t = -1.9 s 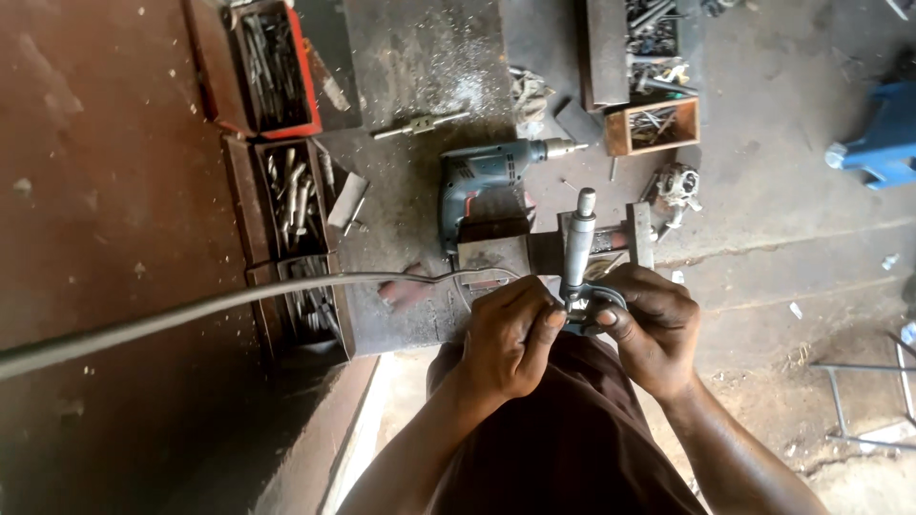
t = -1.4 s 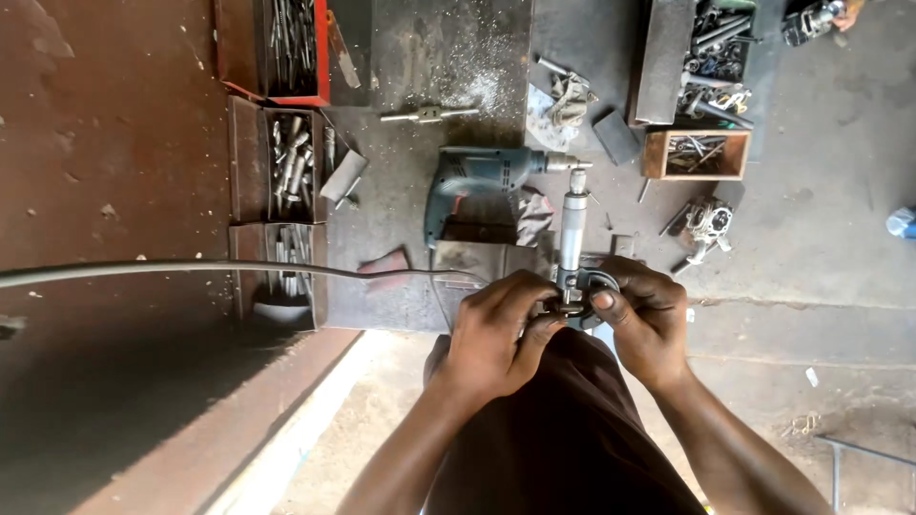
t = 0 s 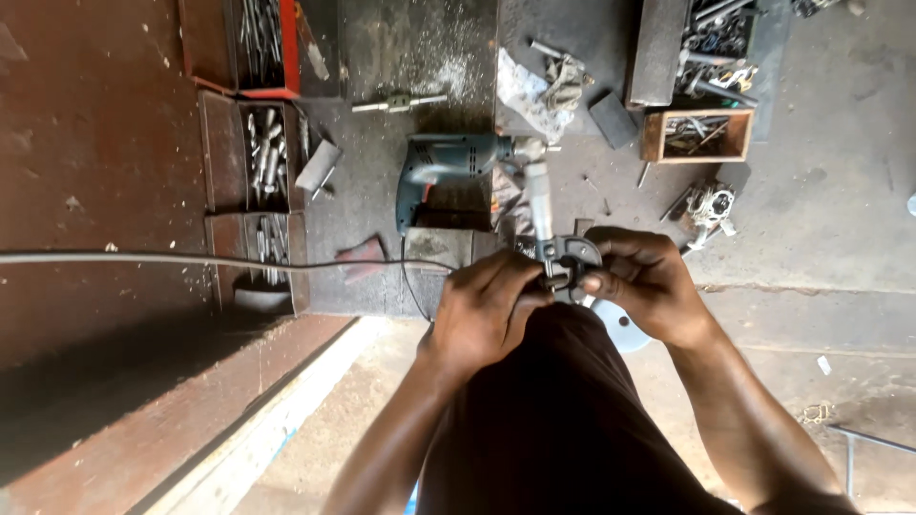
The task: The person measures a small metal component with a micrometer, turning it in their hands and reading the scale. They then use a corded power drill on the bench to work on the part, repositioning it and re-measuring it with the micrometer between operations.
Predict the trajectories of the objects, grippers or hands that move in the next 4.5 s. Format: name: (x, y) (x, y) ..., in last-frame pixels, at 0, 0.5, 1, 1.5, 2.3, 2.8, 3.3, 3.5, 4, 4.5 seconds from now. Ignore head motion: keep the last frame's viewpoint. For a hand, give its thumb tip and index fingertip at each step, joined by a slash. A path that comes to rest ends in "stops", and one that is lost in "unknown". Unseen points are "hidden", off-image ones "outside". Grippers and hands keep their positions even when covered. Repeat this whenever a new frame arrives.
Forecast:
micrometer: (544, 232) (559, 211) (541, 232) (544, 226) (596, 161) (557, 127) stops
small metal pin: (555, 282) (533, 280) (544, 280) (543, 277) hidden hidden hidden hidden hidden hidden
left hand: (550, 292)/(539, 274) (507, 276)/(513, 270) (535, 279)/(522, 275) (531, 277)/(522, 274) (484, 164)/(499, 164) (528, 168)/(518, 134) stops
right hand: (586, 281)/(572, 267) (583, 273)/(578, 263) (567, 286)/(566, 266) (571, 283)/(567, 265) (607, 195)/(603, 201) (569, 153)/(567, 153) (563, 141)/(563, 140) (564, 144)/(564, 141) (562, 141)/(569, 142) (565, 149)/(569, 149)

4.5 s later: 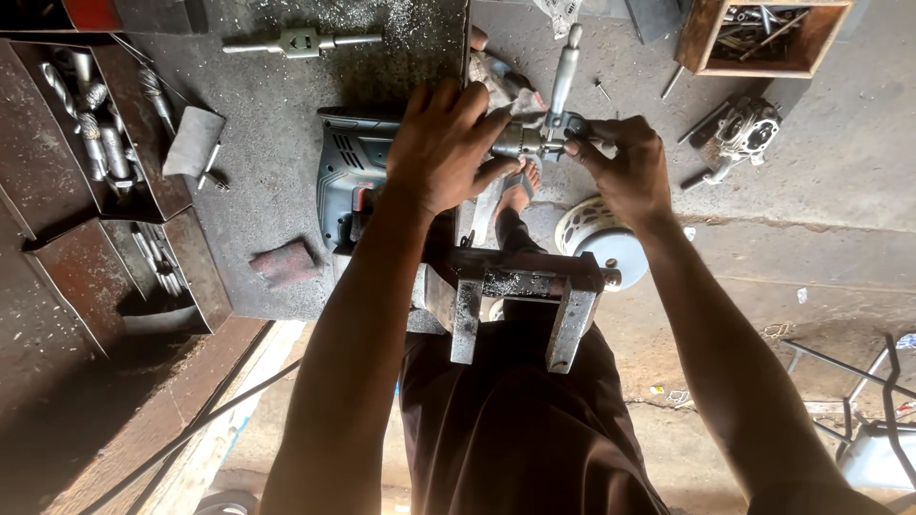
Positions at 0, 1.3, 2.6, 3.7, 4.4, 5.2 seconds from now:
micrometer: (560, 103) (593, 108) (561, 103) (595, 162) (543, 284) (518, 349)
small metal pin: hidden hidden hidden hidden (524, 375) (513, 413)
left hand: (509, 171)/(494, 116) (511, 172)/(498, 114) (509, 170)/(491, 115) (477, 153)/(488, 148) (502, 372)/(499, 356) (499, 411)/(483, 400)
right hand: (570, 143)/(575, 142) (592, 154)/(590, 147) (567, 142)/(576, 136) (592, 222)/(588, 212) (551, 361)/(562, 334) (534, 402)/(541, 381)

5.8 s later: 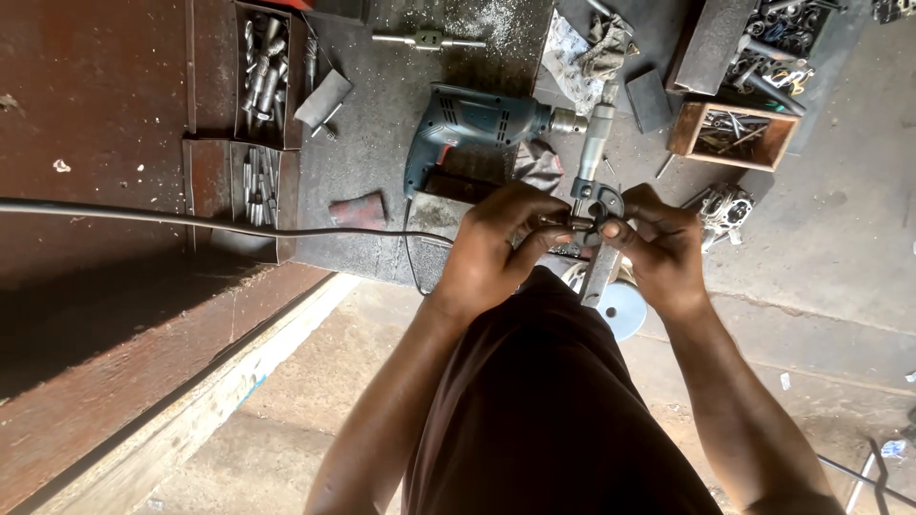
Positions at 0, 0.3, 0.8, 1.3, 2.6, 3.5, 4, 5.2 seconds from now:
micrometer: (588, 169) (588, 172) (594, 186) (595, 174) (607, 89) (603, 95) (606, 99) (615, 99)
small metal pin: (578, 223) (578, 232) (579, 235) (575, 221) (637, 128) (638, 131) (637, 140) (646, 133)
left hand: (561, 232)/(557, 208) (567, 243)/(559, 218) (564, 230)/(553, 228) (561, 207)/(556, 217) (563, 139)/(555, 100) stops
right hand: (607, 226)/(600, 219) (604, 234)/(601, 224) (602, 251)/(607, 225) (592, 235)/(603, 208) (609, 118)/(610, 118) (608, 125)/(612, 127) (607, 132)/(610, 137) (623, 125)/(620, 126)

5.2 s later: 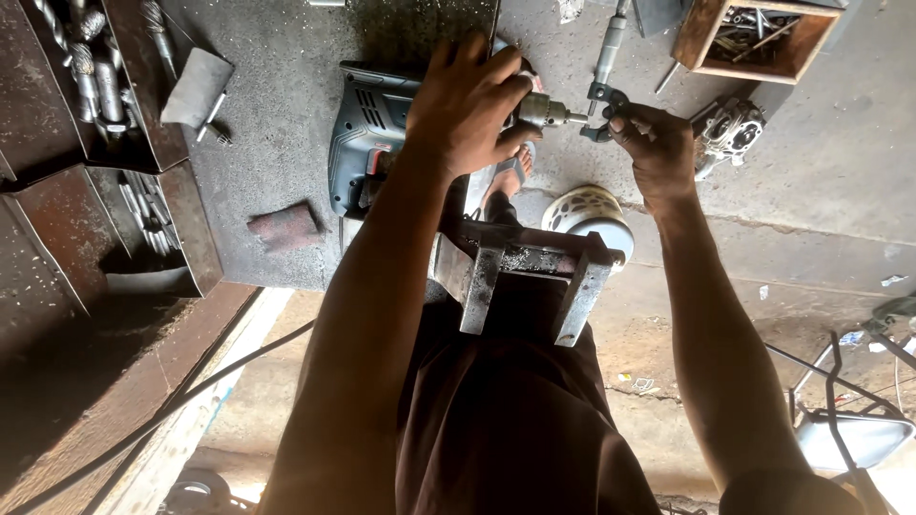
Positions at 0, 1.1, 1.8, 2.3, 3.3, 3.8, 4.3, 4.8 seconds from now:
micrometer: (603, 77) (586, 72) (613, 151) (688, 204) (621, 299) (624, 326) (623, 329) (613, 325)
small metal pin: (641, 129) (624, 124) hidden hidden (594, 379) (589, 397) (589, 399) (588, 414)
left hand: (527, 139)/(513, 82) (528, 139)/(512, 82) (525, 153)/(518, 93) (566, 229)/(556, 198) (562, 368)/(555, 360) (562, 388)/(554, 394) (541, 391)/(550, 360) (561, 410)/(566, 396)
right hand: (610, 119)/(608, 113) (588, 117)/(590, 120) (614, 189)/(616, 184) (669, 274)/(664, 274) (605, 375)/(622, 343) (604, 392)/(622, 366) (609, 401)/(623, 368) (601, 407)/(615, 371)

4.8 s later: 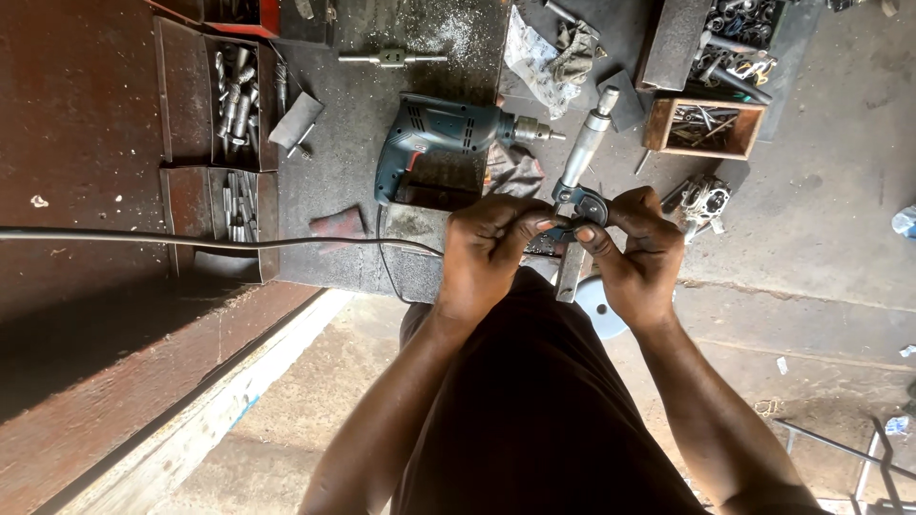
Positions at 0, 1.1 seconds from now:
right hand: (576, 236)/(585, 216) (595, 216)/(583, 225)

